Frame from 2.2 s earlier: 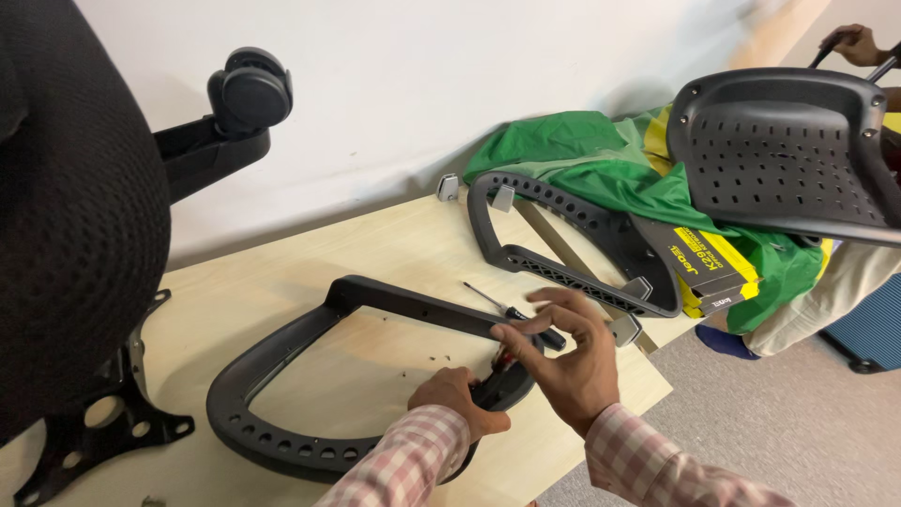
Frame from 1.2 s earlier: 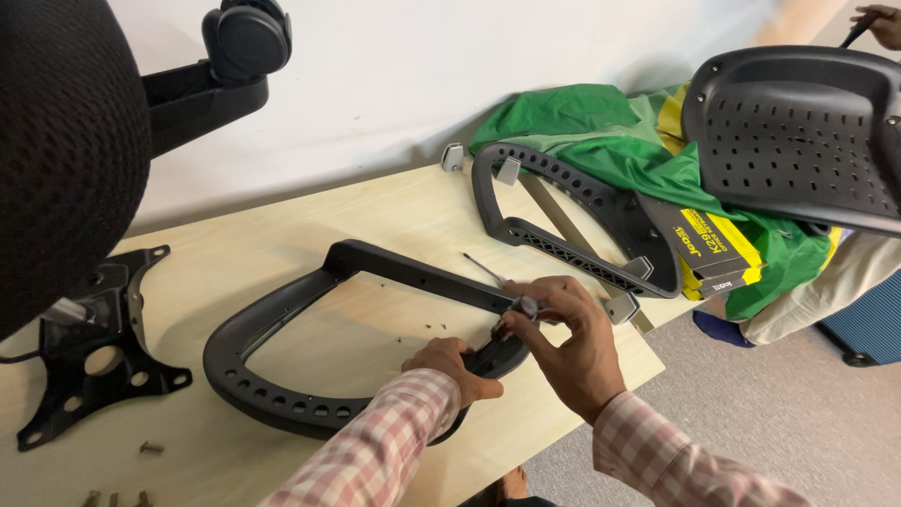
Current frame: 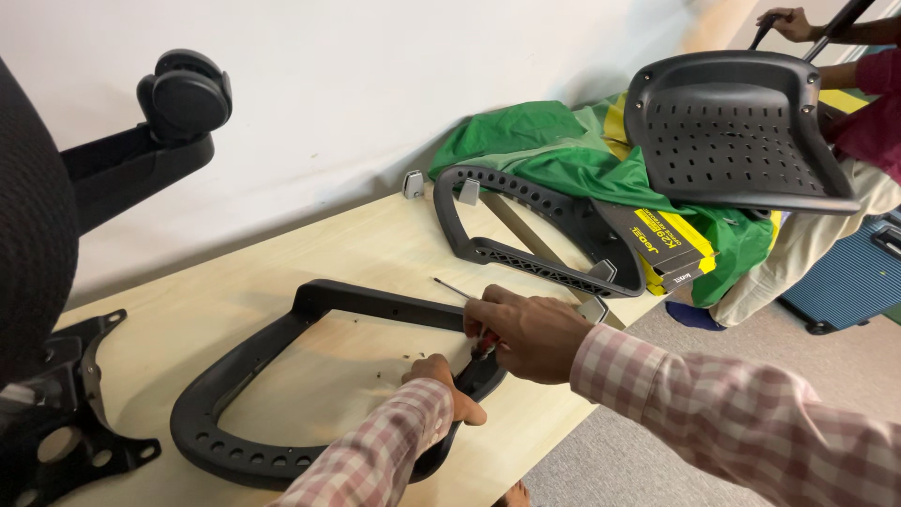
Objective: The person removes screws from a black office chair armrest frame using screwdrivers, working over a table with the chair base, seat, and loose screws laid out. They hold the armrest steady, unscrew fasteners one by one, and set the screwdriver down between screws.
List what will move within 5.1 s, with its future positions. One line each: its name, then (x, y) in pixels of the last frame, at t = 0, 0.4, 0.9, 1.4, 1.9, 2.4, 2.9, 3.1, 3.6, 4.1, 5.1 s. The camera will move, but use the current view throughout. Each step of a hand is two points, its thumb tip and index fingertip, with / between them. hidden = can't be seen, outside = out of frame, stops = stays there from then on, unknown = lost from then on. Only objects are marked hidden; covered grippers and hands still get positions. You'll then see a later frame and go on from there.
red and black screwdriver: (484, 342) (490, 347) (485, 341) (483, 343) (484, 338) (526, 321) (540, 337) (540, 329) (531, 327) (538, 328) (522, 326)
left hand: (480, 421)/(440, 384) (471, 426)/(436, 387) (475, 424)/(438, 388) (473, 425)/(438, 386) (474, 428)/(436, 392) (470, 436)/(441, 400) (471, 441)/(439, 400) (472, 439)/(441, 402) (478, 436)/(444, 397) (478, 436)/(451, 404) (476, 436)/(447, 396)
right hand: (503, 352)/(477, 332) (492, 357)/(512, 344) (482, 353)/(497, 341) (467, 341)/(498, 333) (471, 358)/(486, 340) (526, 322)/(536, 312) (540, 350)/(546, 332) (539, 342)/(538, 322) (540, 337)/(533, 316) (547, 340)/(541, 319) (519, 319)/(541, 325)

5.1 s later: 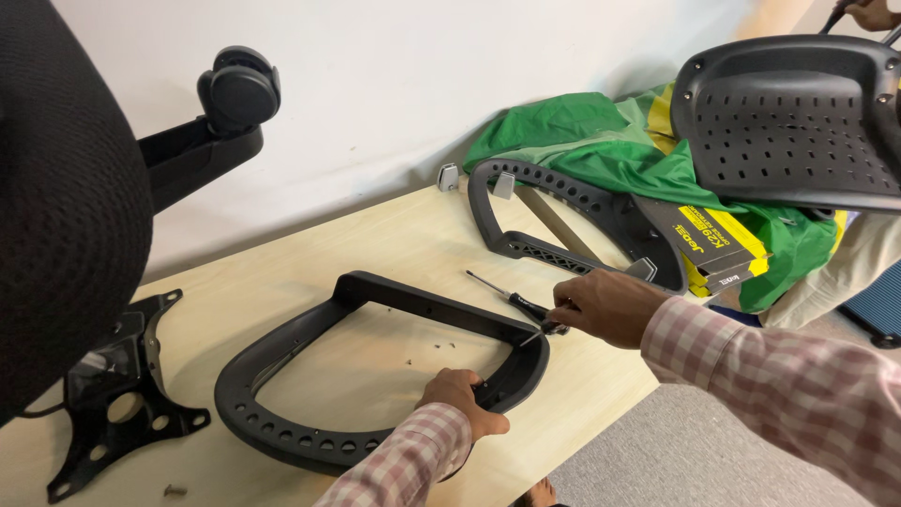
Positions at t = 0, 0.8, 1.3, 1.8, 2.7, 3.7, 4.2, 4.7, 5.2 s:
right hand: (550, 315)/(573, 323) (542, 319)/(557, 311) (539, 310)/(577, 325) (534, 316)/(583, 328) (559, 327)/(547, 308) (547, 316)/(530, 294) (557, 319)/(549, 311) (545, 313)/(560, 302) (552, 310)/(564, 305)

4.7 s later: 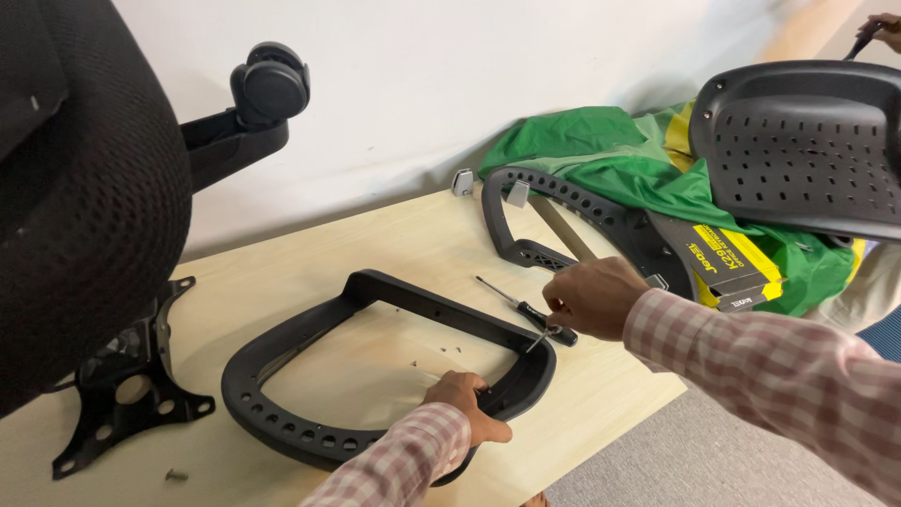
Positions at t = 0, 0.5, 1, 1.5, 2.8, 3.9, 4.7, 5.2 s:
red and black screwdriver: (552, 324) (561, 338) (582, 338) (579, 334) (562, 360) hidden (547, 369) (547, 369)
left hand: (507, 437)/(478, 389) (503, 433)/(478, 388) (500, 436)/(477, 389) (499, 434)/(479, 389) (487, 448)/(474, 413) (492, 450)/(479, 415) (488, 447)/(472, 419) (491, 445)/(469, 420)
right hand: (553, 324)/(568, 314) (560, 321)/(572, 317) (566, 339)/(570, 328) (563, 326)/(571, 322) (566, 381)/(561, 358) (519, 363)/(527, 366) (471, 383)/(475, 369) (460, 379)/(456, 359)

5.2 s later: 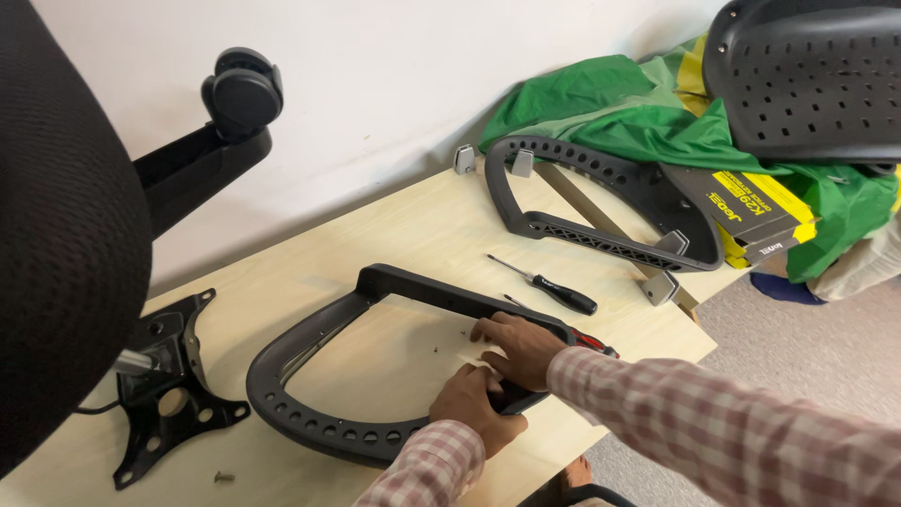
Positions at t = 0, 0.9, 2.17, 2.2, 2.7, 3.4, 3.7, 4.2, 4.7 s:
left hand: (520, 419)/(497, 396) (515, 419)/(488, 378) (521, 435)/(493, 383) (524, 435)/(493, 381) (527, 426)/(498, 390) (526, 427)/(489, 390) (527, 427)/(494, 390) (531, 429)/(507, 398) (534, 432)/(512, 400)
right hand: (483, 358)/(477, 339) (522, 356)/(506, 366) (510, 383)/(515, 375) (510, 383)/(514, 375) (509, 380)/(516, 372) (518, 376)/(517, 378) (515, 379)/(512, 376) (517, 385)/(518, 377) (519, 386)/(521, 381)

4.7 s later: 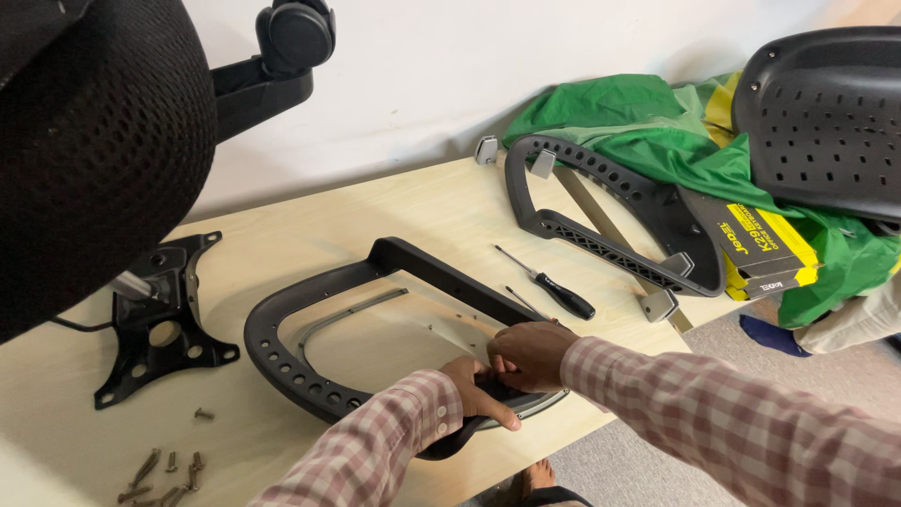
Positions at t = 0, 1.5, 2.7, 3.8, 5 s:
black loop armrest frame: (400, 344) (405, 338) (433, 261) (443, 215) (436, 239)
left hand: (512, 425)/(494, 393) (501, 433)/(501, 375) (442, 267)/(421, 250) (378, 392)/(344, 324) (422, 393)/(403, 333)
right hand: (504, 378)/(507, 374) (602, 405)/(613, 374) (522, 290)/(552, 263) (536, 241)/(533, 269) (573, 360)/(579, 336)

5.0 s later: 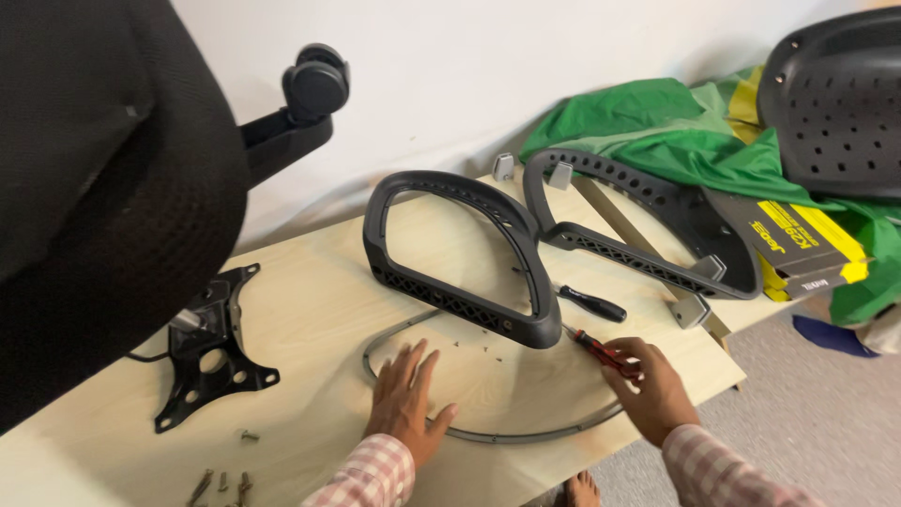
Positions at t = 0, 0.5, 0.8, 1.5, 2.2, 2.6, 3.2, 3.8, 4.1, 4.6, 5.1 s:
black loop armrest frame: (641, 223) (641, 223) (641, 223) (641, 223) (634, 223) (665, 166) (629, 238) (619, 239) (609, 226) (619, 179) (598, 192)
left hand: (454, 409)/(432, 350) (503, 408)/(464, 313) (481, 434)/(465, 392) (456, 458)/(458, 429) (518, 352)/(513, 329) (546, 305)/(534, 281) (560, 261)/(546, 256) (595, 299)/(551, 287) (601, 257)/(554, 261) (528, 310)/(495, 287) (534, 329)/(493, 305)
right hand: (606, 371)/(610, 346) (549, 396)/(565, 306) (584, 420)/(576, 364) (622, 412)/(612, 400) (611, 270)/(615, 257) (681, 149)/(697, 155) (719, 220)/(704, 256) (656, 248)/(671, 266) (630, 275)/(621, 279) (664, 215)/(655, 213) (654, 213)/(664, 184)

